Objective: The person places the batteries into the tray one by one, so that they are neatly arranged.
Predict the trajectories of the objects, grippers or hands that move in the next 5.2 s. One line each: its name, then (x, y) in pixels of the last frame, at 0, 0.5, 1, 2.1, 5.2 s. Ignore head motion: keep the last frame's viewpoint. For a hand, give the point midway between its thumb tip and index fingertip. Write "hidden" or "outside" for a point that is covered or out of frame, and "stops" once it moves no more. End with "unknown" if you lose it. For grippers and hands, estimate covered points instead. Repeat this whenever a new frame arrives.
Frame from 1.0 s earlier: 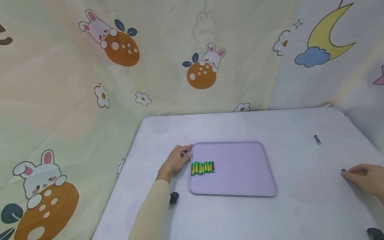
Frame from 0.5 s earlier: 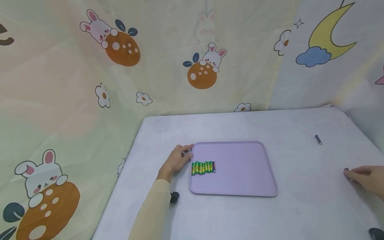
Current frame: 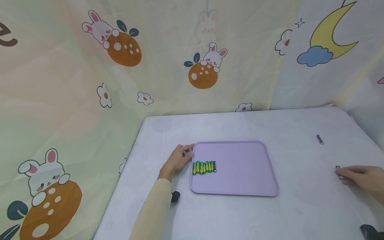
dark purple battery: (339, 172) (305, 164) (251, 157) (218, 166) (219, 166)
right hand: (345, 174) (308, 164) (253, 158) (222, 166) (318, 144)

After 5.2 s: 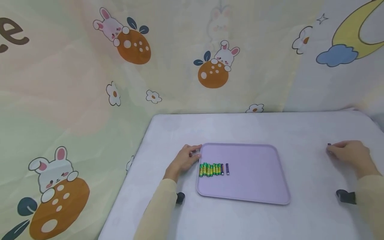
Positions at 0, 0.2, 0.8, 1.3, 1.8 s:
dark purple battery: (330, 147) (320, 147) (273, 147) (240, 163) hidden
right hand: (336, 151) (325, 149) (274, 147) (242, 163) unknown

